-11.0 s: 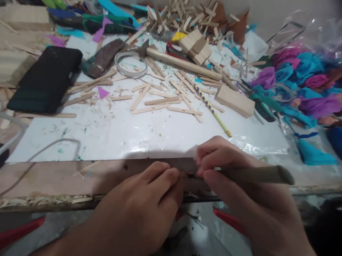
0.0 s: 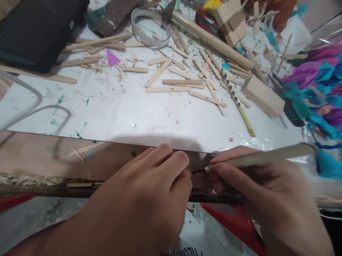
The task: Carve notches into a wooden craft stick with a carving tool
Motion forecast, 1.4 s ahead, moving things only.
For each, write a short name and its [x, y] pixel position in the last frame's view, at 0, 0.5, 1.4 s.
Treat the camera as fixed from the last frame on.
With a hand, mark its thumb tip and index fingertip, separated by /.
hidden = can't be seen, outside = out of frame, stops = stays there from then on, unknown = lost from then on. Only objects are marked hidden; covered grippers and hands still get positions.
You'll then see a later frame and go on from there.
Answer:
wooden-handled carving tool: [256, 158] [265, 159] [259, 157]
left hand: [173, 185]/[183, 184] [176, 183]/[183, 185] [178, 172]/[186, 185]
right hand: [211, 164]/[211, 165] [217, 165]/[214, 165] [223, 166]/[224, 178]

